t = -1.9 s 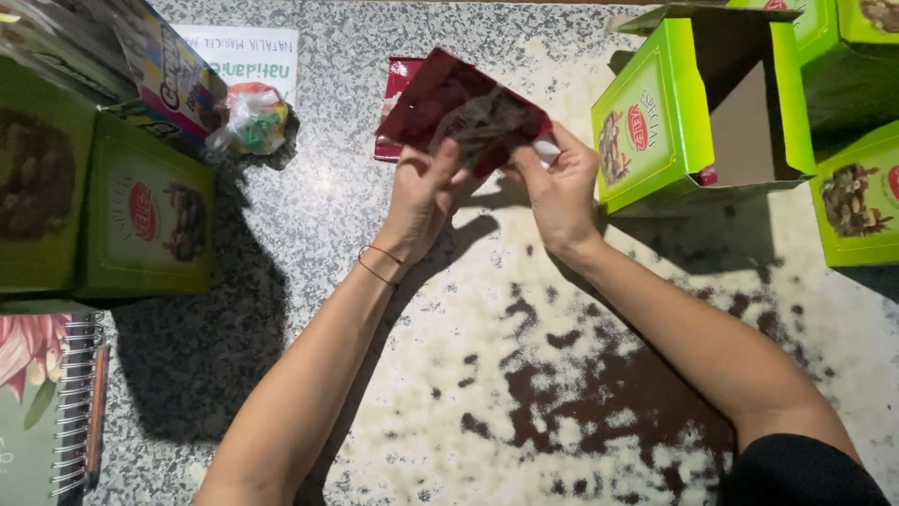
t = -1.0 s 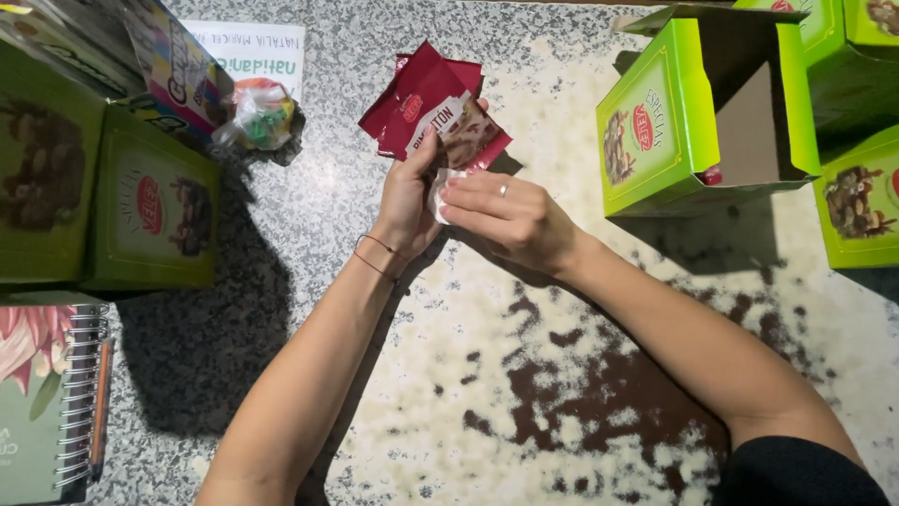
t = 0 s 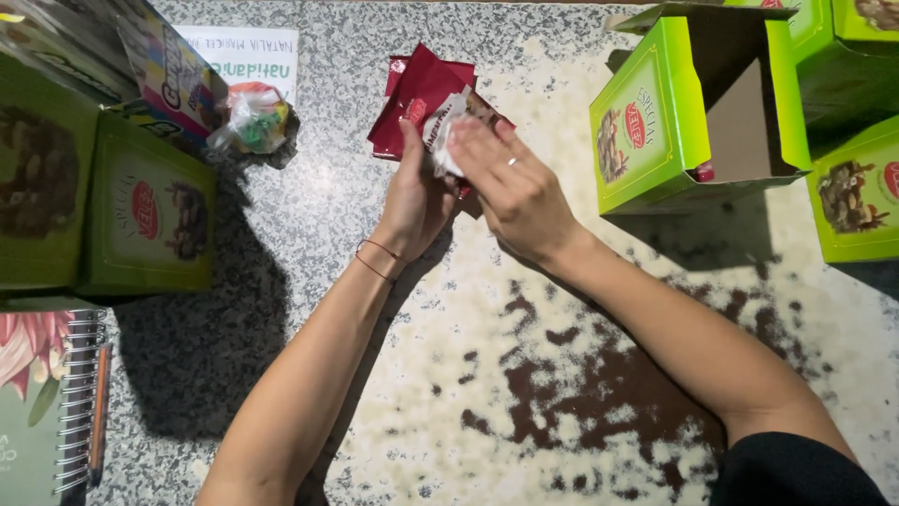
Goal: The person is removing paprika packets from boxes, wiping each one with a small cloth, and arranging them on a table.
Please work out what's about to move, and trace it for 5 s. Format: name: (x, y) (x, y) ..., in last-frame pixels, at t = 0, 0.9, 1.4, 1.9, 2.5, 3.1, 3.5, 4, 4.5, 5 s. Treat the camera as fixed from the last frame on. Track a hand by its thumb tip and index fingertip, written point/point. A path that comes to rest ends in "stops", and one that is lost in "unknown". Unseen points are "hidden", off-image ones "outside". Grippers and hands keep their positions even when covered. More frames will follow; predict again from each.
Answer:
red paprika packet: (431, 118) (450, 154) (468, 181) (455, 173) (448, 146) (798, 27) (778, 78) hidden hidden hidden
red paprika packet: (435, 77) (435, 77) (435, 77) (435, 77) (435, 77) (435, 77) (435, 77) (435, 77) (440, 100) (494, 91)
small white cloth: (452, 143) (464, 118) (439, 127) (467, 123) (491, 117) (706, 85) (898, 56) (746, 7) (457, 120) (541, 99)
left hand: (403, 134)/(465, 144) (395, 120)/(472, 114) (405, 126)/(469, 121) (431, 126)/(473, 137) (410, 120)/(418, 134) (374, 115)/(445, 110) (374, 115)/(443, 114) (374, 118)/(426, 123) (382, 120)/(353, 91) (428, 126)/(434, 95)
right hand: (466, 174)/(442, 146) (487, 162)/(457, 123) (472, 183)/(428, 145) (498, 172)/(466, 122) (497, 141)/(476, 130) outside/(868, 11) (821, 49)/(861, 23) (686, 65)/(695, 25) (433, 204)/(444, 135) (511, 128)/(504, 112)

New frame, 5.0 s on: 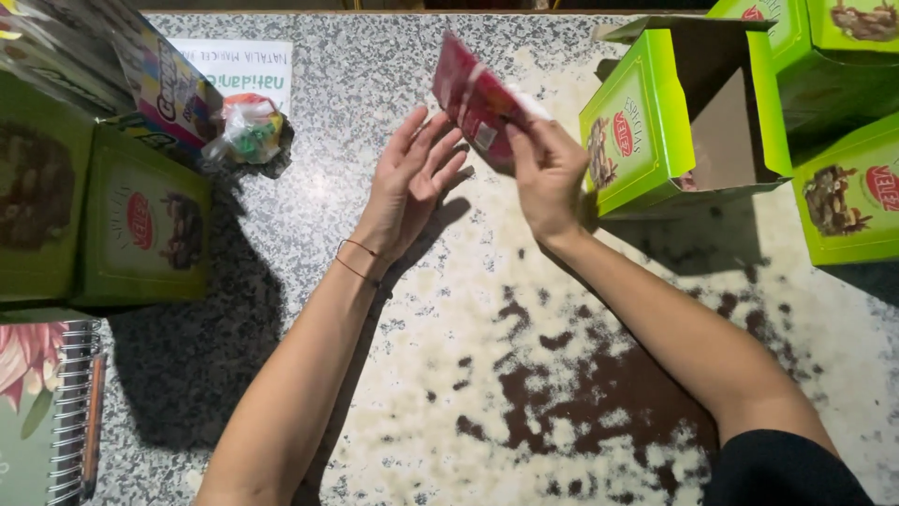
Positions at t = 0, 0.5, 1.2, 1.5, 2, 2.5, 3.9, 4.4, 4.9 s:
red paprika packet: (482, 104) (405, 122) (411, 134) (421, 133) (434, 144) (431, 145) (432, 132) (436, 140) (419, 126)
small white cloth: (531, 110) (521, 114) (463, 126) (463, 129) (455, 128) (453, 127) (452, 156) (513, 152) (431, 213)
left hand: (420, 137)/(427, 106) (396, 126)/(409, 114) (405, 131)/(420, 122) (414, 136)/(431, 126) (399, 127)/(442, 124) (402, 130)/(437, 137) (375, 130)/(448, 114) (452, 155)/(441, 126) (409, 131)/(448, 132)
right hand: (502, 138)/(495, 123) (517, 119)/(534, 90) (475, 161)/(446, 138) (479, 160)/(453, 131) (474, 164)/(445, 127) (474, 166)/(449, 138) (434, 200)/(443, 138) (480, 146)/(488, 130) (433, 226)/(419, 219)

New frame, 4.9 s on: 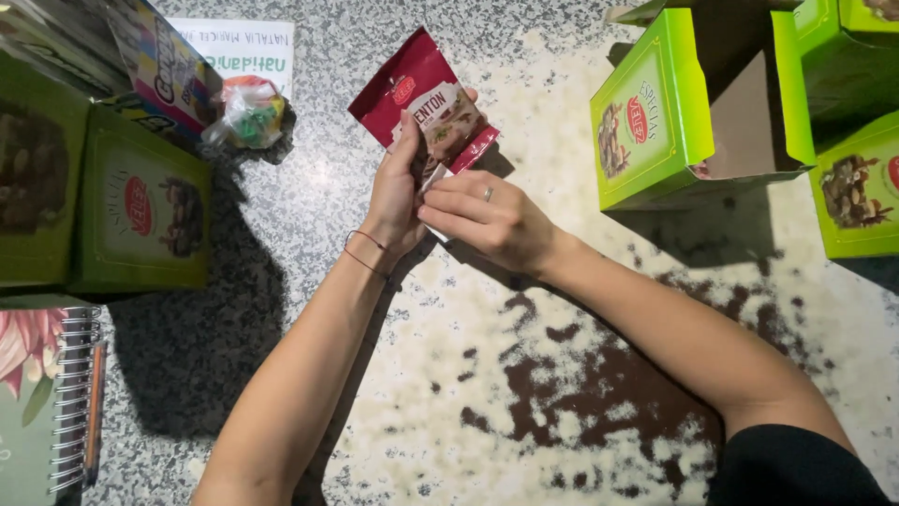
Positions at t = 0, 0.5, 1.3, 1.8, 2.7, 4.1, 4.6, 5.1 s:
red paprika packet: (424, 108) (415, 114) (431, 112) (450, 117) (472, 162) (443, 142) outside (749, 128)
small white cloth: (435, 200) (476, 130) (464, 128) (436, 168) (435, 155) (510, 118) outside (854, 41)
left hand: (414, 114)/(454, 116) (420, 113)/(447, 114) (425, 125)/(452, 131) (405, 125)/(463, 122) (385, 118)/(461, 124) (401, 108)/(454, 116) (379, 114)/(450, 95) (560, 69)/(548, 61)
right hand: (438, 214)/(424, 206) (489, 149)/(466, 133) (484, 144)/(456, 121) (454, 183)/(422, 163) (447, 181)/(418, 141) (487, 136)/(483, 101) outside (761, 117)/outside

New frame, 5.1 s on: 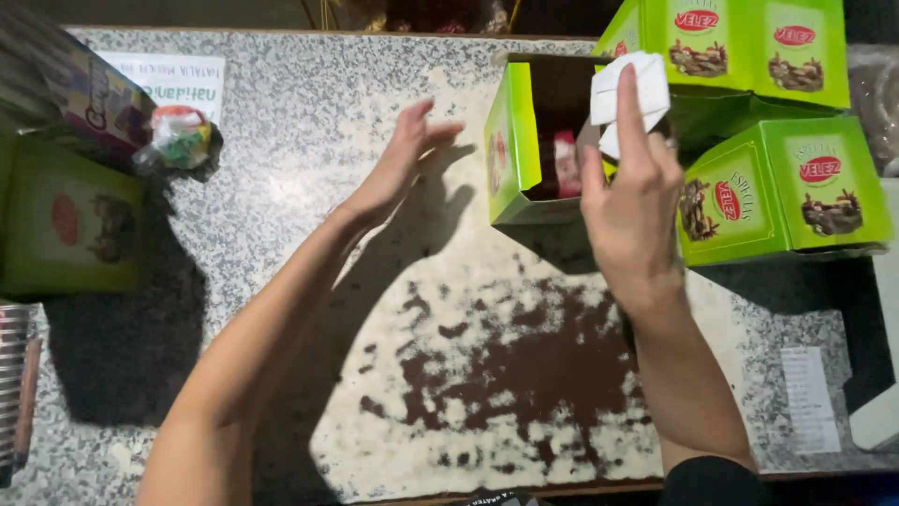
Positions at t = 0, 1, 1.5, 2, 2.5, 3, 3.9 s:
small white cloth: (627, 98) (605, 122) (500, 175) (432, 193) (430, 193) (441, 179) (441, 170)
green Velez spice box: (551, 141) (519, 129) (425, 149) (227, 309) outside (83, 352) (83, 352)
left hand: (414, 113)/(430, 100) (496, 194)/(510, 176) (468, 235)/(399, 184) (249, 368)/(152, 385) (72, 413)/outside (134, 364)/outside (635, 104)/(667, 87)
right hand: (580, 152)/(632, 70) (570, 143)/(590, 91) (466, 201)/(485, 145) (423, 211)/(427, 176) (420, 212)/(424, 178) (430, 205)/(436, 173) (431, 214)/(430, 172)

